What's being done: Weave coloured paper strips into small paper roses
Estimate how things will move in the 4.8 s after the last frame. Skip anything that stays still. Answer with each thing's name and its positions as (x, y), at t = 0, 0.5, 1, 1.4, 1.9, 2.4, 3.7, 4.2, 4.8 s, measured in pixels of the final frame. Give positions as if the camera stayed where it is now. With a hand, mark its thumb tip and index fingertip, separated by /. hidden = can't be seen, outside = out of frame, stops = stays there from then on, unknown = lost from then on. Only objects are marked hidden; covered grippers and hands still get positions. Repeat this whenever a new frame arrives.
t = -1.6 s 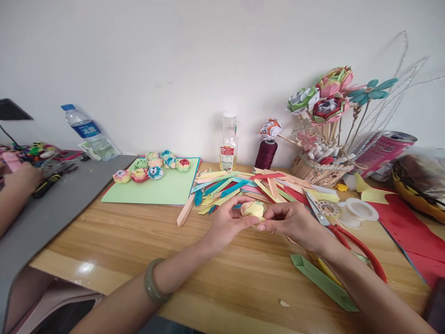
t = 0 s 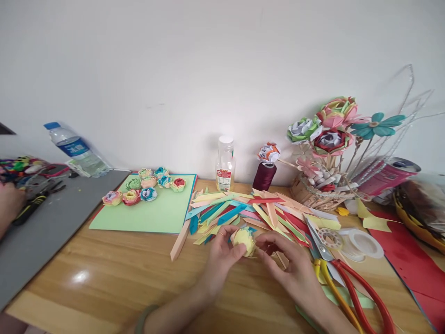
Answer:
yellow, peach and teal paper rose with wire: (243, 241) (248, 247) (251, 249) (248, 254) (248, 252) (240, 252) (246, 250) (241, 253) (243, 251)
left hand: (245, 243)/(239, 233) (252, 258)/(247, 235) (257, 270)/(248, 237) (257, 278)/(246, 238) (256, 275)/(244, 239) (248, 268)/(233, 243) (238, 237)/(255, 233) (237, 235)/(250, 233) (244, 254)/(251, 234)
right hand: (259, 249)/(255, 247) (262, 259)/(258, 259) (262, 269)/(255, 265) (269, 266)/(263, 265) (266, 273)/(256, 271) (262, 276)/(263, 272) (270, 249)/(263, 240) (259, 257)/(258, 266) (256, 260)/(254, 264)

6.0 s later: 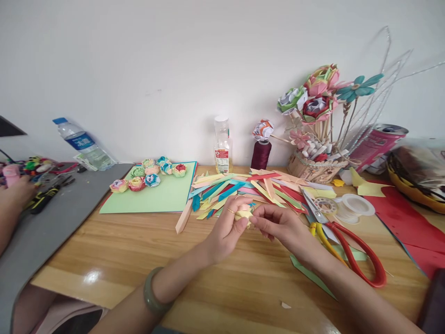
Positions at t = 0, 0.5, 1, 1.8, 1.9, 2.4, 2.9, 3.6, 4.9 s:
left hand: (247, 217)/(254, 201) (247, 217)/(254, 200) (250, 222)/(257, 204) (248, 224)/(252, 201) (248, 223)/(252, 201) (248, 222)/(253, 201) (248, 224)/(263, 205) (249, 218)/(251, 197) (251, 214)/(246, 197)
right hand: (249, 217)/(254, 226) (249, 217)/(252, 224) (253, 220)/(254, 226) (250, 217)/(251, 225) (251, 215)/(250, 225) (252, 215)/(255, 229) (253, 220)/(254, 227) (257, 217)/(253, 220) (254, 217)/(258, 217)

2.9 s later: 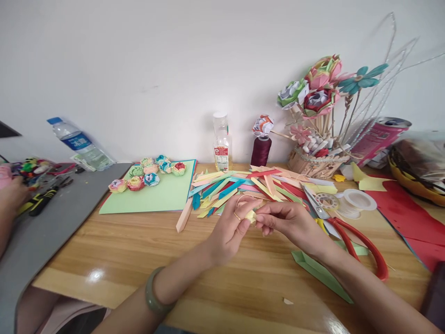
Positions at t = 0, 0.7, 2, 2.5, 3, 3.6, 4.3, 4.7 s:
yellow, peach and teal paper rose with wire: (250, 214) (247, 208) stops
left hand: (249, 222)/(265, 202) (250, 215)/(252, 195) (252, 212)/(247, 194) stops
right hand: (254, 218)/(256, 225) (258, 215)/(255, 218) (255, 215)/(260, 215) (259, 209)/(258, 217) (256, 212)/(254, 215) (257, 211)/(256, 218) (258, 209)/(258, 220) (256, 211)/(255, 216)

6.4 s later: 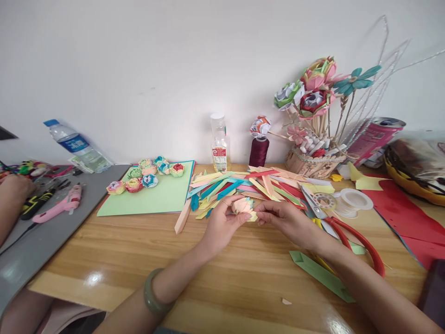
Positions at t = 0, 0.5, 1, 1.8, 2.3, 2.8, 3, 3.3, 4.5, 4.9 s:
yellow, peach and teal paper rose with wire: (244, 208) (244, 208) (245, 208) (245, 208) (245, 209) (246, 208) (246, 209) (245, 208) (243, 210) (244, 226)
left hand: (250, 213)/(244, 197) (251, 213)/(245, 199) (251, 213)/(245, 198) (250, 211)/(245, 197) (251, 212)/(247, 198) (251, 212)/(246, 198) (252, 213)/(246, 199) (251, 213)/(245, 199) (241, 201)/(246, 199) (244, 204)/(251, 219)
right hand: (255, 213)/(253, 221) (252, 216)/(255, 221) (253, 217)/(256, 221) (256, 217)/(253, 222) (253, 219)/(257, 227) (253, 220)/(255, 224) (252, 220)/(257, 224) (252, 220)/(254, 223) (256, 207)/(254, 216) (250, 224)/(246, 225)

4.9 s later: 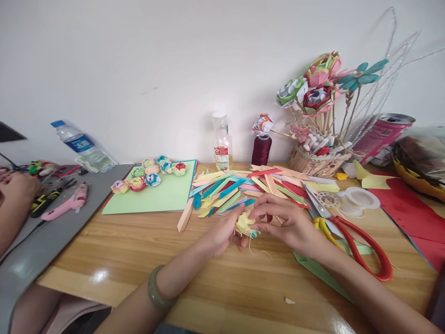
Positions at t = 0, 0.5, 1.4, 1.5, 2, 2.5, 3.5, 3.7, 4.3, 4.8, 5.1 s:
yellow, peach and teal paper rose with wire: (246, 225) (249, 237) (239, 217) (241, 218) (247, 202) (246, 196) (235, 187) (247, 196) (248, 203) stops
left hand: (246, 203)/(253, 218) (255, 210)/(262, 225) (233, 195)/(252, 211) (234, 196)/(255, 211) (236, 193)/(249, 199) (244, 204)/(240, 191) (233, 194)/(231, 181) (245, 206)/(244, 186) (253, 214)/(250, 191) stops
right hand: (252, 223)/(249, 223) (248, 223)/(257, 228) (245, 229)/(245, 210) (246, 227)/(245, 210) (262, 204)/(259, 193) (261, 202)/(261, 213) (274, 202)/(267, 197) (262, 206)/(261, 199) (262, 207)/(257, 210) (261, 205)/(253, 208) (257, 208)/(254, 211)

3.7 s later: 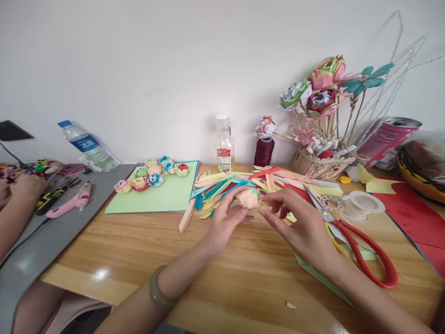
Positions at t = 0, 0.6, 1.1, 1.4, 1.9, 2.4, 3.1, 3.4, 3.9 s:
yellow, peach and teal paper rose with wire: (249, 198) (249, 205) stops
left hand: (247, 208)/(246, 188) (255, 216)/(252, 193) (252, 213)/(249, 192) (253, 215)/(252, 193) stops
right hand: (264, 209)/(263, 202) (264, 210)/(259, 212) (263, 208)/(255, 210) (259, 211)/(256, 213) (264, 208)/(258, 215) (264, 208)/(256, 213) (260, 209)/(257, 216) (258, 213)/(257, 216) (261, 210)/(260, 218)

